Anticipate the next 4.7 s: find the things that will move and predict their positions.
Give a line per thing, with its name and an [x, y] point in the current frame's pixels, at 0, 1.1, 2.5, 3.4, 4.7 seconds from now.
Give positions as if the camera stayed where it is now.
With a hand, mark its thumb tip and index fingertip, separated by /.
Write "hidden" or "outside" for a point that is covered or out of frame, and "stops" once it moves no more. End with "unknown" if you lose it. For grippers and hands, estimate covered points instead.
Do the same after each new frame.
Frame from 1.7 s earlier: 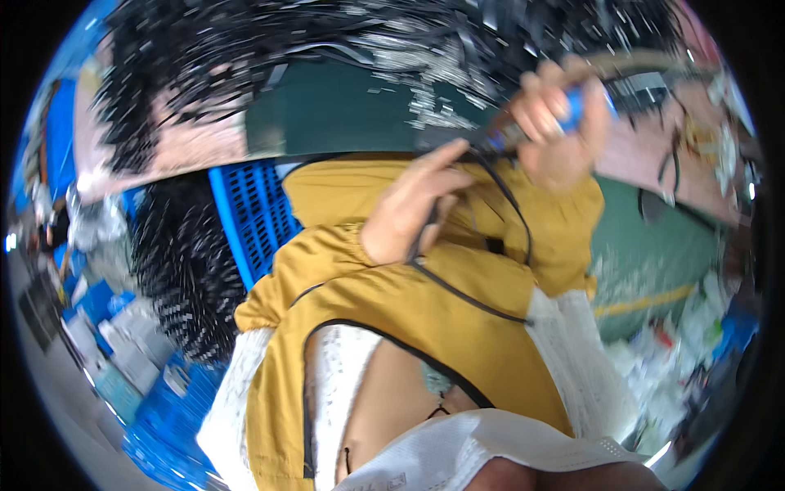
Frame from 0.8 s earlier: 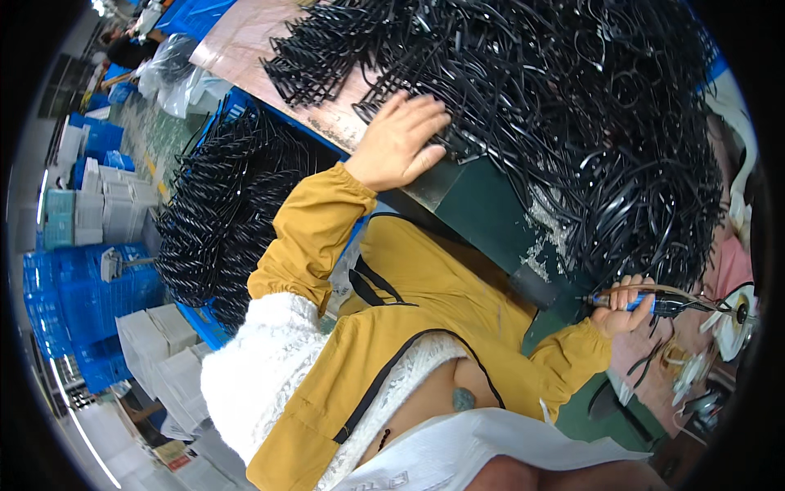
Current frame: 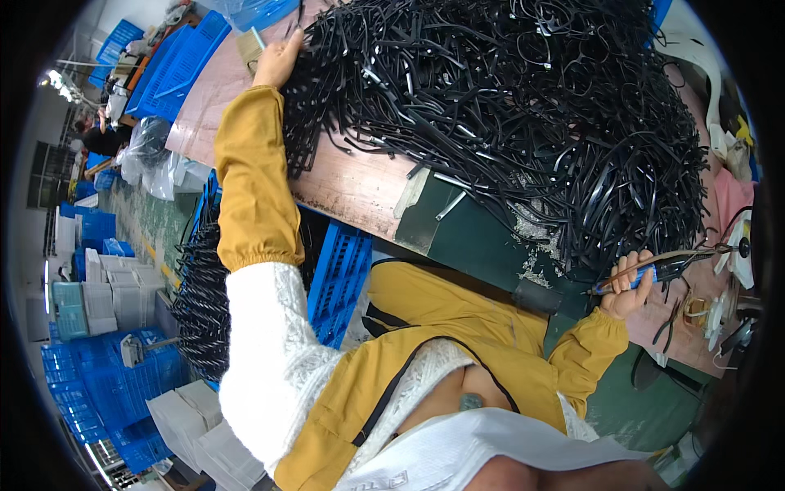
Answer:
black eyeglass frame: hidden [545, 39] [375, 129] [495, 239] [511, 289]
black eyeglass temple arm: hidden hidden [591, 291] [597, 296] [595, 308]
left hand: [294, 25]/[297, 39] [544, 60]/[542, 32] [384, 123]/[393, 113] [499, 230]/[507, 233] [512, 280]/[514, 274]
right hand: [652, 271]/[645, 259] [629, 241]/[644, 231] [561, 282]/[557, 276] [571, 276]/[563, 272] [566, 294]/[564, 285]

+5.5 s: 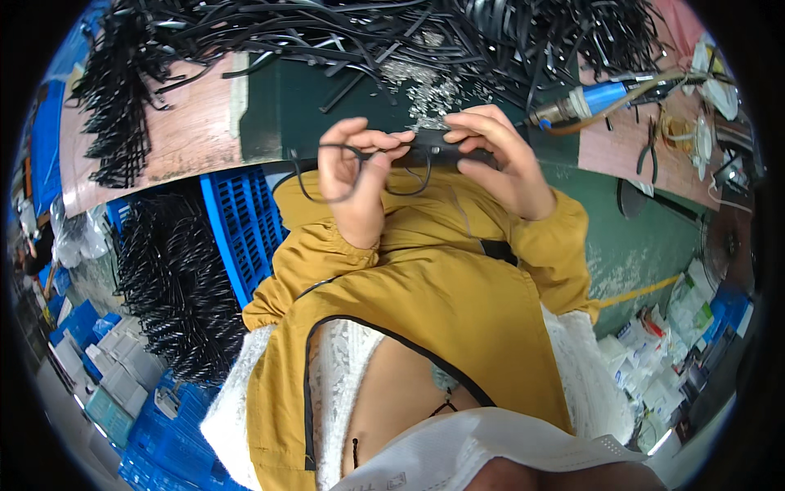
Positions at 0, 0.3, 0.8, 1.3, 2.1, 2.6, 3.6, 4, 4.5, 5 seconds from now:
blue electric screwdriver: [604, 97] [604, 97] [604, 97] [604, 97] [604, 97] [604, 97] [577, 83] [552, 127] [571, 79] [549, 103]
black eyeglass frame: [374, 162] [348, 159] [385, 171] [364, 172] [424, 210] [429, 195] [437, 215] [437, 216] [427, 202] [415, 211]
black eyeglass temple arm: [466, 149] [442, 191] [436, 192] [430, 193] [452, 296] [434, 316] [340, 245] [336, 243] [341, 289] [501, 200]
black eyeglass temple arm: hidden hidden hidden [561, 141] [466, 113] [430, 116] [400, 110] [398, 108] [382, 84] [452, 312]
left hand: [388, 158]/[369, 121] [344, 125]/[364, 110] [336, 123]/[352, 115] [321, 119]/[364, 113] [436, 179]/[462, 177] [442, 147]/[453, 121] [451, 176]/[465, 174] [450, 175]/[467, 172] [425, 151]/[463, 154] [433, 190]/[446, 182]
right hand: [461, 143]/[444, 121] [334, 0]/outside [306, 15]/[308, 4] [527, 121]/[510, 115] [452, 129]/[453, 121] [638, 135]/[633, 114] [619, 67]/[577, 45] [584, 134]/[547, 87] [608, 50]/[577, 36] [592, 84]/[543, 43]

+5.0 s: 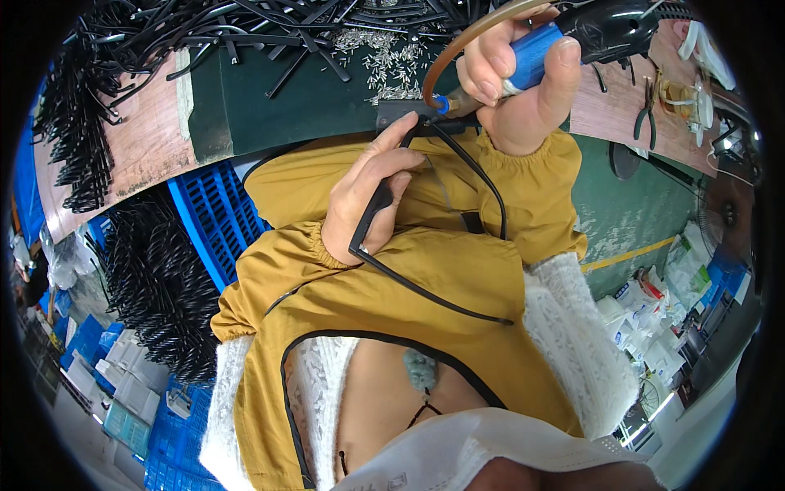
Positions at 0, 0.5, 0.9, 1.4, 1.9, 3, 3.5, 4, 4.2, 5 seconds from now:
blue electric screwdriver: [530, 58] [505, 44] [600, 46] stops
black eyeglass frame: [383, 194] [366, 190] [175, 125] stops
black eyeglass frame: hidden hidden hidden hidden hidden [365, 168] [347, 155] [280, 137] [292, 142] [397, 187]
black eyeglass temple arm: [481, 174] [474, 178] hidden hidden hidden [134, 90] stops
black eyeglass temple arm: [435, 298] [417, 294] [222, 83] [218, 81] stops
black eyeglass temple arm: hidden hidden hidden hidden [445, 67] [492, 72] [460, 90] [406, 159] [395, 197] [414, 181]
black eyeglass temple arm: hidden hidden hidden hidden hidden hidden hidden hidden [433, 2] [432, 61]
left hand: [400, 169]/[415, 159] [386, 164]/[396, 153] [146, 116]/[113, 128] unknown
right hand: [583, 35]/outside [534, 11]/[485, 1] [589, 55]/[592, 44] [564, 60]/[567, 42] [460, 114]/[434, 77] [430, 92]/[433, 81] [421, 111]/[412, 91] outside [431, 8]/outside [416, 92]/[414, 83]

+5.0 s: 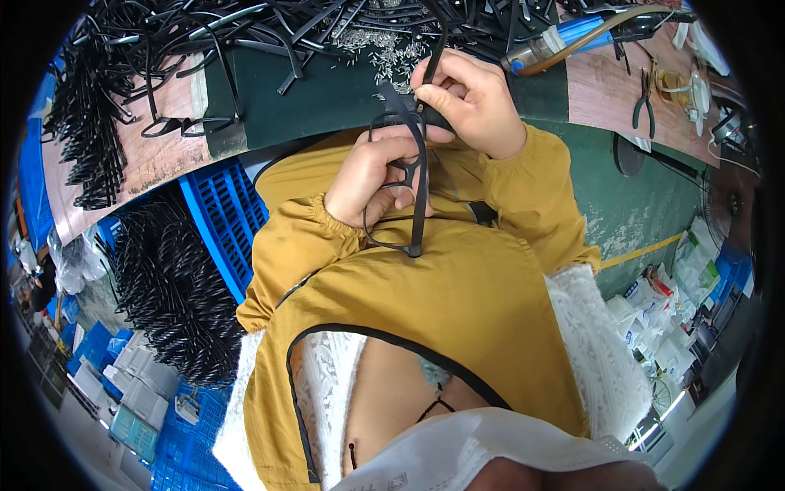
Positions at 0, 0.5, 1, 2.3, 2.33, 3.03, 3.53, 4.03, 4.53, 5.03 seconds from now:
blue electric screwdriver: [580, 33] [580, 33] [539, 35] [553, 52] [557, 51] [526, 49] [508, 32] [578, 43] [585, 35] [585, 35]
black eyeglass frame: [405, 178] [389, 168] [388, 168] [371, 137] [364, 133] [404, 189] [399, 188] [138, 175] [169, 91] [172, 107]
black eyeglass temple arm: [421, 172] [378, 166] [343, 188] [376, 142] [365, 128] [491, 165] [483, 163] [128, 115] hidden hidden
black eyeglass temple arm: [434, 59] [339, 68] [294, 82] [264, 47] [246, 55] [457, 275] [457, 273] [213, 138] hidden hidden
left hand: [414, 146]/[446, 138] [397, 118]/[422, 104] [381, 128]/[411, 121] [339, 119]/[392, 92] [343, 120]/[386, 85] [412, 168]/[429, 142] [406, 162]/[421, 144] [156, 174]/[130, 160] [185, 87]/[188, 83] outside
right hand: [420, 88]/[418, 80] [617, 118]/[606, 95] [589, 12]/outside [581, 38]/[548, 28] [582, 37]/[549, 27] [541, 8]/outside outside/[494, 10] [593, 17]/[570, 11] [572, 55]/[577, 46] [633, 78]/[630, 75]

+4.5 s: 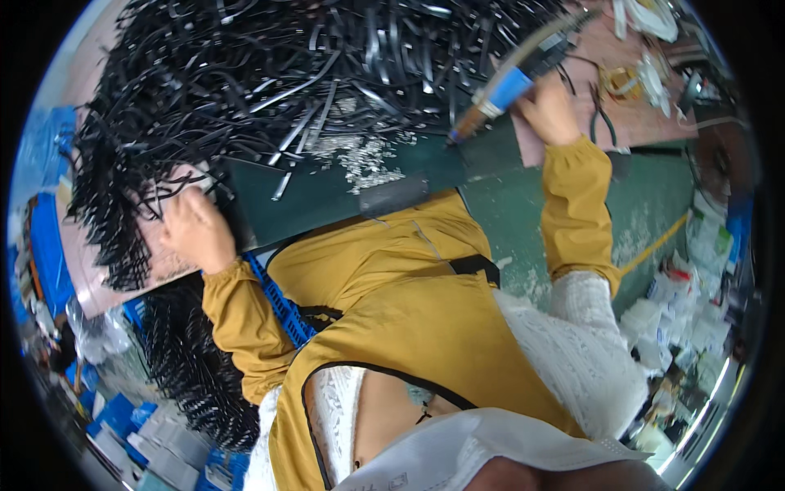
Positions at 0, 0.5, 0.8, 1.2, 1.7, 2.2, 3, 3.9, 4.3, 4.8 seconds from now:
blue electric screwdriver: [509, 90] [509, 90] [509, 90] [509, 90] [509, 90] [509, 90] [509, 90] [509, 90] [509, 90] [474, 86]
black eyeglass frame: [184, 196] [189, 211] [192, 220] [196, 231] stops
black eyeglass frame: hidden hidden hidden [280, 198] [342, 247] [367, 255] [286, 235] [386, 251] [367, 238] [352, 230]
black eyeglass temple arm: hidden hidden [495, 186] [478, 162] [432, 156] [409, 165] [364, 248] [397, 283] [363, 327] [337, 333]
black eyeglass temple arm: hidden hidden hidden hidden hidden hidden [307, 139] [391, 163] [311, 151] [263, 170]
left hand: [197, 193]/[198, 187] [221, 35]/[220, 26] [218, 14]/[223, 11] [287, 192]/[285, 158] [360, 233]/[339, 215] [388, 252]/[354, 226] [257, 217]/[301, 193] [385, 222]/[410, 214] [364, 207]/[390, 189] [337, 203]/[362, 186]
right hand: [522, 95]/[524, 84] [580, 97]/[577, 95] [484, 181]/[464, 172] [443, 171]/[438, 166] [393, 181]/[397, 169] [381, 183]/[386, 175] [325, 152]/[320, 141] [384, 173]/[385, 167] [440, 167]/[438, 153] [504, 50]/[466, 41]

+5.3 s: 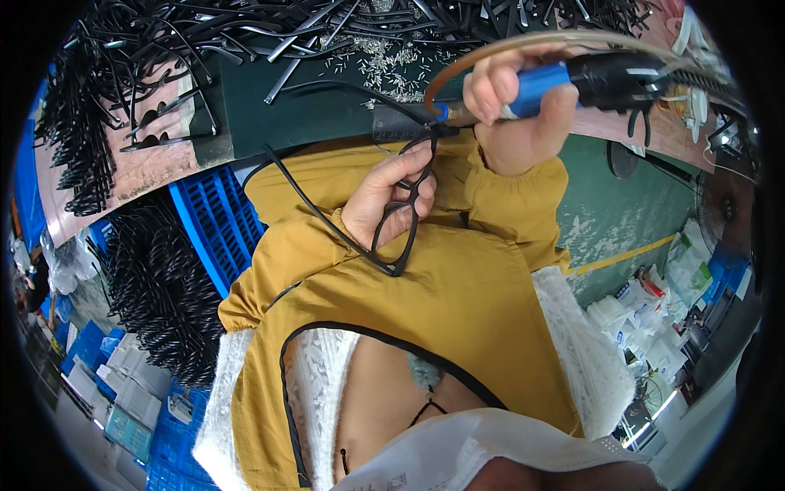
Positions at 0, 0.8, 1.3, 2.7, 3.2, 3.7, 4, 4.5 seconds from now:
blue electric screwdriver: [540, 90] [542, 40] [520, 55] [493, 45] [584, 58] [575, 39] [558, 30] [567, 52]
black eyeglass frame: [410, 196] [373, 178] [375, 175] [383, 203] [116, 230] [160, 121] [167, 116] hidden
black eyeglass temple arm: [316, 214] [372, 172] [483, 172] [465, 172] [101, 168] hidden hidden hidden
black eyeglass temple arm: [356, 90] [311, 58] [440, 254] [441, 290] [178, 182] hidden hidden hidden
left hand: [420, 144]/[439, 143] [353, 122]/[416, 119] [401, 154]/[405, 140] [398, 178]/[411, 161] [136, 220]/[117, 213] [181, 107]/[170, 83] [200, 52]/[200, 61] unknown
right hand: [577, 96]/[525, 42] [582, 8]/outside [554, 21]/outside [534, 23]/[488, 20] [620, 43]/[593, 25] [614, 42]/[578, 7] [511, 3]/[526, 12] [597, 28]/[590, 19]

